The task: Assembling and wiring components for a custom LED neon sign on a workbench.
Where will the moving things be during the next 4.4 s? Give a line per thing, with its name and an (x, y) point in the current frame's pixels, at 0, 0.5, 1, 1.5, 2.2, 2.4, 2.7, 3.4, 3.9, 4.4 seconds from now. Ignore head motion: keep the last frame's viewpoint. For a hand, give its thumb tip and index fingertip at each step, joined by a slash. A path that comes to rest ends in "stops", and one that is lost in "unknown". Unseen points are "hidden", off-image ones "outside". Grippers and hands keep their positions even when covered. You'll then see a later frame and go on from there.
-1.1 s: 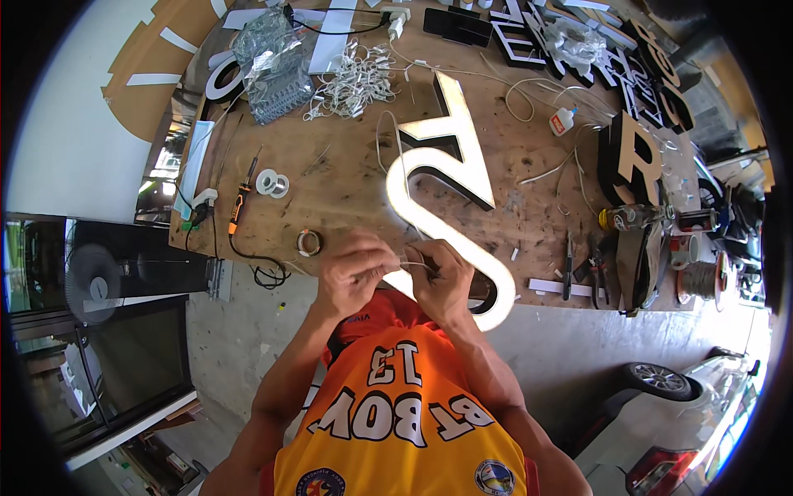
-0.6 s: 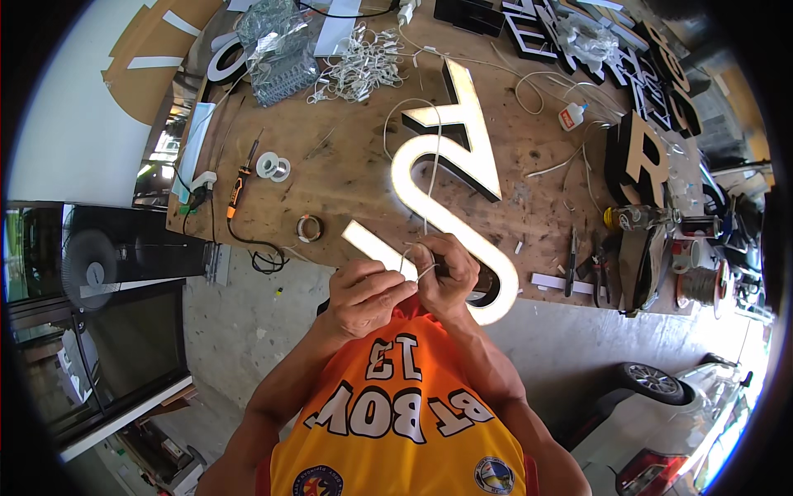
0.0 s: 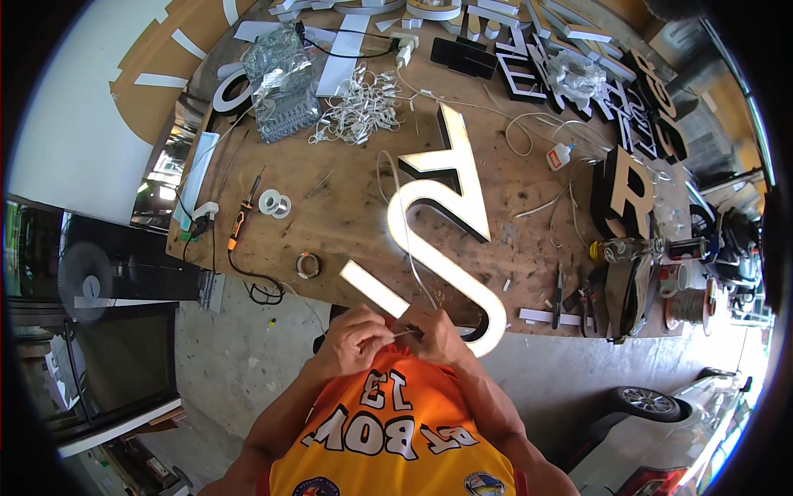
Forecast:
white sign lead wire: (401, 217) (348, 255) stops
left hand: (385, 338)/(387, 336) (387, 350)/(387, 347) (384, 347)/(382, 344) (379, 361)/(377, 357) (380, 352)/(378, 348) (380, 351)/(379, 348) (383, 349)/(379, 346) (389, 338)/(386, 337) stops
right hand: (403, 334)/(401, 328) (398, 344)/(397, 337) (395, 341)/(395, 334) (390, 355)/(392, 347) (395, 345)/(394, 341) (396, 344)/(394, 339) (397, 342)/(394, 335) (402, 333)/(401, 327) stops

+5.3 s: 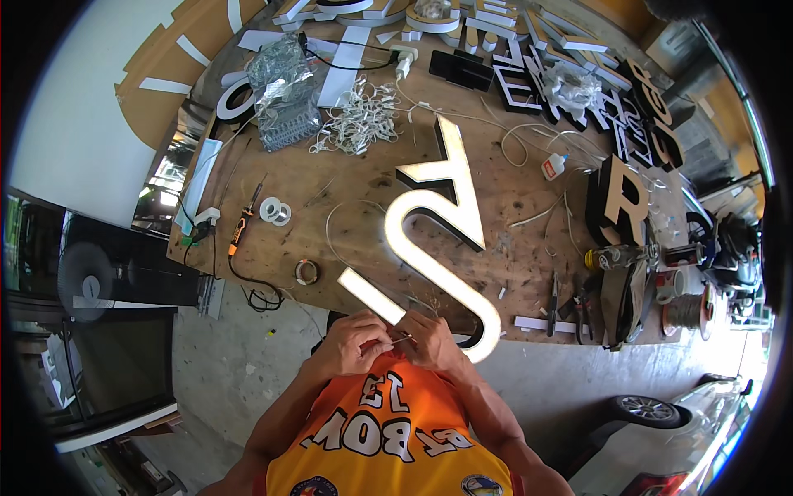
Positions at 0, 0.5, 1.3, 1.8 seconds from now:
left hand: (387, 346)/(385, 343) (385, 345)/(385, 342) (263, 339)/(260, 332) (353, 322)/(350, 310)
right hand: (401, 340)/(399, 333) (399, 339)/(398, 331) (459, 276)/(463, 269) (485, 279)/(486, 267)

